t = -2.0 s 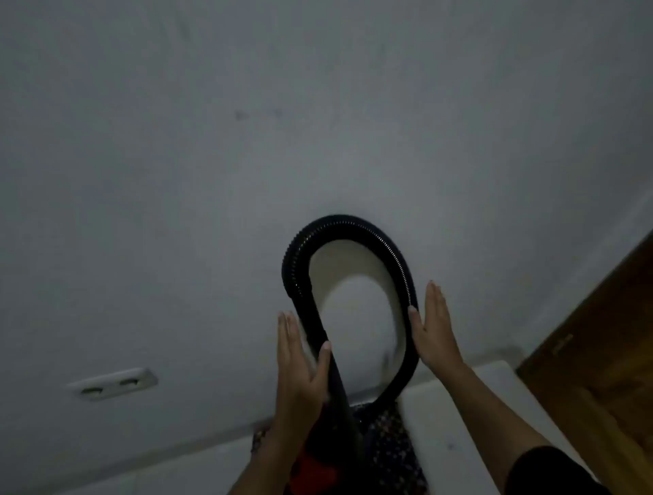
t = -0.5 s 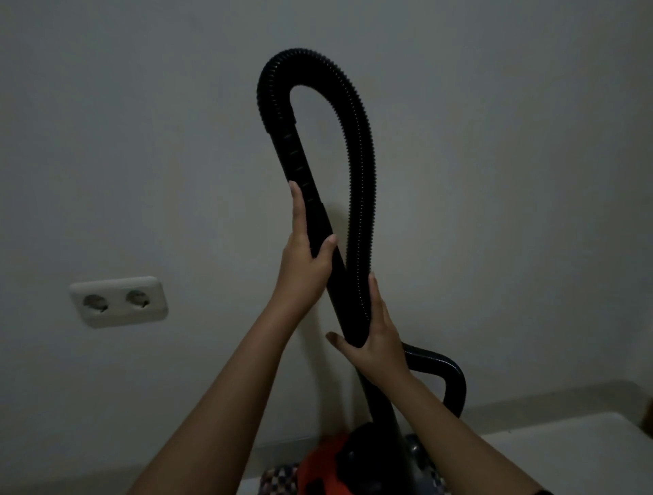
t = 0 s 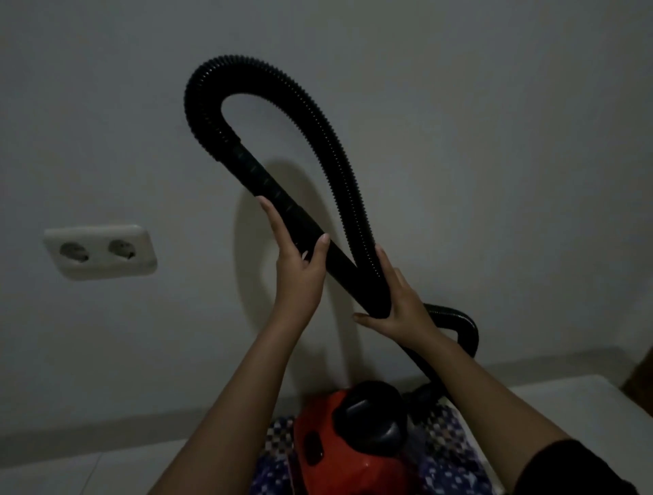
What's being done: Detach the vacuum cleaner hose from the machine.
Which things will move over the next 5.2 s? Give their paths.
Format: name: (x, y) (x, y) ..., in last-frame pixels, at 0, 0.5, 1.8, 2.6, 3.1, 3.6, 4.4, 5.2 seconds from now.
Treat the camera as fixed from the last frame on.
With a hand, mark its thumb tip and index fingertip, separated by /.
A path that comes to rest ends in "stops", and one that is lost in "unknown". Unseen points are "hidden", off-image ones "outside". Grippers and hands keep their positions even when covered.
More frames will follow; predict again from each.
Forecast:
red and black vacuum cleaner body: (355, 441) (362, 447) outside outside outside outside outside outside
black vacuum hose with wand and floor nozzle: (362, 288) (396, 305) outside outside outside outside outside outside
left hand: (326, 231)/(261, 190) (373, 403)/(361, 370) outside outside outside outside outside outside
right hand: (350, 314)/(378, 240) (375, 317)/(406, 249) outside outside outside outside outside outside

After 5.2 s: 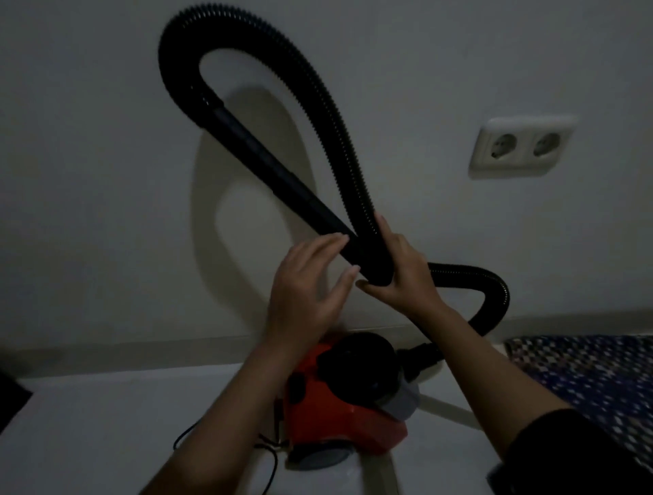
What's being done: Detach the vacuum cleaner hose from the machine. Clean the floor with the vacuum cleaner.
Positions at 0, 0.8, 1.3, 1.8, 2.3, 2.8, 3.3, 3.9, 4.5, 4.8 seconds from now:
black vacuum hose with wand and floor nozzle: (372, 265) (374, 276) (411, 332) (425, 351) (534, 401) outside outside hidden outside outside
left hand: (354, 263)/(347, 237) (346, 275)/(360, 246) (404, 331)/(415, 304) (408, 353)/(436, 333) (578, 380)/(564, 379) outside unknown
right hand: (354, 280)/(379, 207) (360, 286)/(394, 224) (412, 348)/(416, 305) (442, 365)/(434, 334) (554, 403)/(571, 402) outside outside outside outside outside

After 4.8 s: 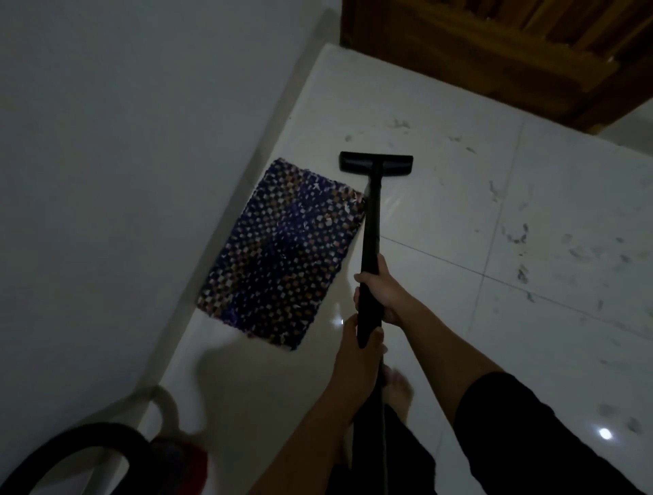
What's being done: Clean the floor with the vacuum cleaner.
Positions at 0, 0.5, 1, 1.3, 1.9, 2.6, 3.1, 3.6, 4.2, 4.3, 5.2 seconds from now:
black vacuum hose with wand and floor nozzle: (369, 311) (391, 254) (434, 206) (420, 194) (431, 192) (481, 193) (485, 231) (458, 284) (466, 363) (482, 370) (572, 283)
left hand: (380, 327)/(378, 318) (406, 260)/(403, 249) (455, 202)/(444, 196) (441, 188)/(435, 176) (452, 181)/(441, 176) (505, 186)/(496, 184) (510, 232)/(497, 224) (483, 293)/(474, 279) (492, 386)/(493, 369) (511, 396)/(510, 381) (613, 291)/(591, 279)
right hand: (355, 279)/(363, 250) (377, 225)/(381, 203) (422, 181)/(432, 166) (399, 172)/(410, 154) (415, 167)/(428, 152) (471, 169)/(475, 158) (471, 206)/(478, 192) (446, 254)/(449, 239) (453, 320)/(459, 302) (467, 327)/(474, 308) (550, 255)/(550, 240)

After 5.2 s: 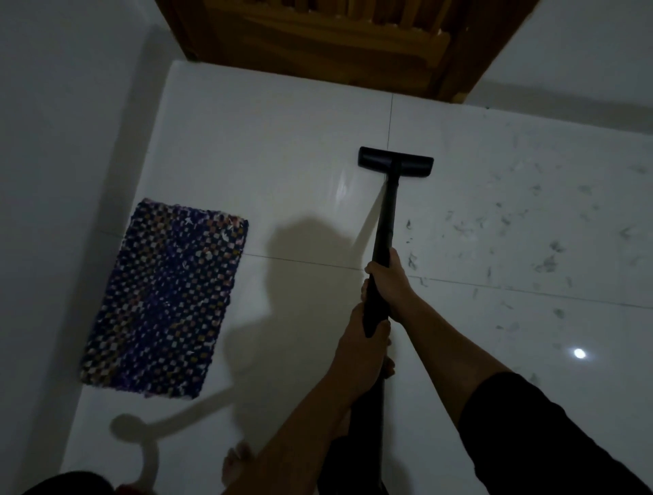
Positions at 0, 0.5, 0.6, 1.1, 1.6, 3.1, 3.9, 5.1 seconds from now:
black vacuum hose with wand and floor nozzle: (375, 304) (391, 288) (389, 300) (379, 402) (402, 462) outside outside outside
left hand: (386, 318)/(380, 302) (406, 300)/(399, 287) (407, 315)/(401, 301) (397, 448)/(393, 419) outside/(420, 491) outside outside outside
right hand: (366, 272)/(370, 253) (379, 258)/(386, 238) (380, 269)/(388, 249) (367, 357)/(380, 326) (385, 409)/(398, 371) outside outside outside

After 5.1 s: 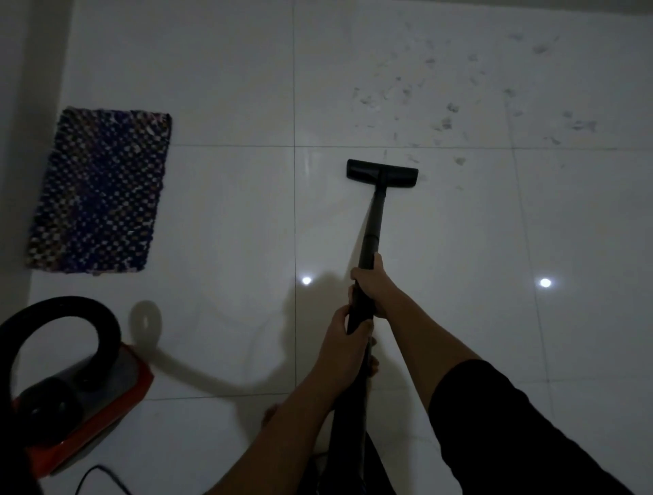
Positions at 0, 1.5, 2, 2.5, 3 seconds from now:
black vacuum hose with wand and floor nozzle: (360, 306) (379, 110) (405, 61) (404, 38) (425, 30)
left hand: (372, 317)/(364, 301) (392, 92)/(382, 94) (421, 39)/(411, 41) (419, 11)/(411, 15) (441, 2)/(433, 7)
right hand: (351, 278)/(368, 254) (369, 99)/(382, 86) (393, 56)/(403, 43) (391, 33)/(402, 22) (414, 24)/(425, 15)

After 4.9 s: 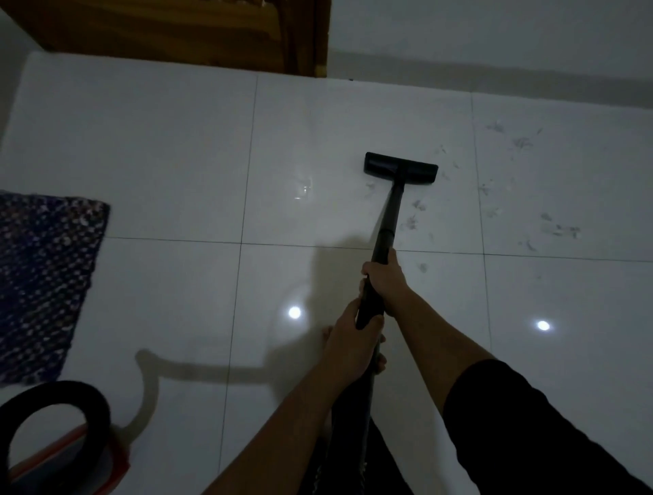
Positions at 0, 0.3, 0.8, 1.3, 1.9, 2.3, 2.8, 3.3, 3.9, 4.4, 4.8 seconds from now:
black vacuum hose with wand and floor nozzle: (370, 301) (370, 335) (391, 372) (382, 409) (363, 459) (374, 479) outside outside outside outside outside
left hand: (382, 312)/(378, 297) (382, 353)/(378, 337) (408, 398)/(404, 378) (397, 447)/(392, 420) outside/(376, 494) outside outside outside outside outside outside
right hand: (362, 272)/(379, 251) (359, 303)/(376, 277) (382, 336)/(403, 303) (372, 368)/(398, 331) (352, 408)/(379, 366) (363, 426)/(388, 383) (358, 470)/(387, 420) outside/(302, 480) outside/(247, 452) outside/(309, 442) outside/(326, 484)

